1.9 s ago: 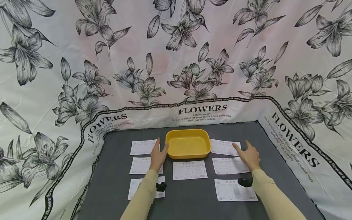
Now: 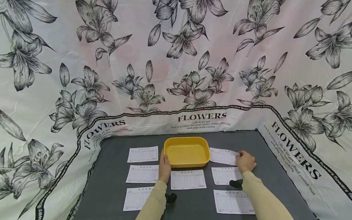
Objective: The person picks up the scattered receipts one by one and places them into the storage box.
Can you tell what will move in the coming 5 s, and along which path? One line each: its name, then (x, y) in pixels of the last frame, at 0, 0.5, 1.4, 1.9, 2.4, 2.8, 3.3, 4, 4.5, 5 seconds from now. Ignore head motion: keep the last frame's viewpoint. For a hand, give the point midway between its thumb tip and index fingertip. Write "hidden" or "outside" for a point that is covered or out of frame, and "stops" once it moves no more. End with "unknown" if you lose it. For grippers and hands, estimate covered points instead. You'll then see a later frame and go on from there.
white paper receipt: (225, 156) (226, 155) (225, 146) (219, 144) (210, 145) (202, 147) (195, 151) (190, 156) stops
right hand: (241, 154) (243, 154) (245, 148) (238, 146) (228, 146) (219, 147) (213, 148) (205, 149) (204, 150) (204, 147)

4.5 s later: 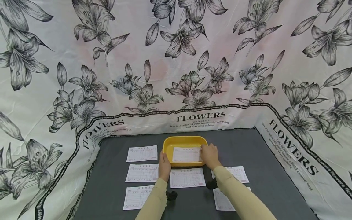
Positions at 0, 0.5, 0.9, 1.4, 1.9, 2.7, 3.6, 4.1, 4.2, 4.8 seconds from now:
white paper receipt: (233, 173) (233, 173) (233, 173) (233, 173) (233, 173) (233, 173) (233, 173) (224, 173) (224, 173) (223, 170)
right hand: (203, 149) (203, 145) (209, 145) (225, 150) (238, 158) (247, 167) (245, 168) (242, 167) stops

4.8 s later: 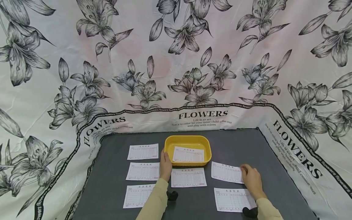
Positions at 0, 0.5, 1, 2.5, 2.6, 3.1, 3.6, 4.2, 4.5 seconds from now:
white paper receipt: (229, 173) (232, 170) (237, 163) (219, 152) (216, 153) (205, 154) (195, 154) (190, 155) (189, 154)
right hand: (243, 167) (249, 166) (254, 160) (236, 147) (234, 148) (222, 148) (212, 146) (206, 147) (205, 147)

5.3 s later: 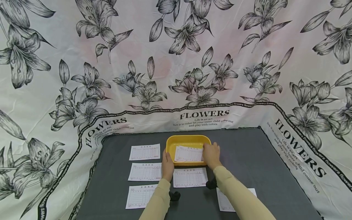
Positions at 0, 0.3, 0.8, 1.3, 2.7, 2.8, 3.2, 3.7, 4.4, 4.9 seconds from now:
white paper receipt: (227, 202) (227, 202) (227, 202) (227, 202) (227, 202) (227, 202) (227, 202) (227, 202) (227, 202) (244, 198)
right hand: (206, 147) (206, 146) (206, 146) (205, 147) (241, 165) (243, 168) (250, 176) (253, 185) (254, 190) (251, 190)

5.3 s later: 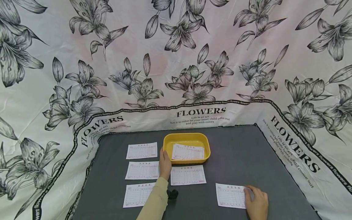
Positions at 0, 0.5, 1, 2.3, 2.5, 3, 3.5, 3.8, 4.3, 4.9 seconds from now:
white paper receipt: (233, 196) (234, 195) (234, 194) (232, 181) (229, 179) (221, 173) (212, 168) (210, 166) (205, 162) (201, 158)
right hand: (248, 187) (253, 186) (254, 185) (254, 174) (251, 172) (242, 166) (233, 161) (231, 158) (225, 154) (219, 151)

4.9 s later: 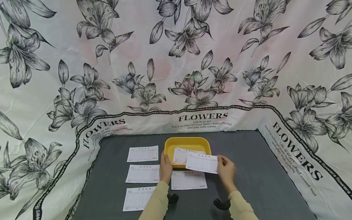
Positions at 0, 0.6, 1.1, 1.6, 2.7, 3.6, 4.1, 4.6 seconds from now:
white paper receipt: (202, 163) (199, 159) (197, 157) (192, 156) stops
right hand: (221, 155) (218, 151) (214, 148) (209, 148) (205, 148) (207, 146) (215, 153) (215, 164)

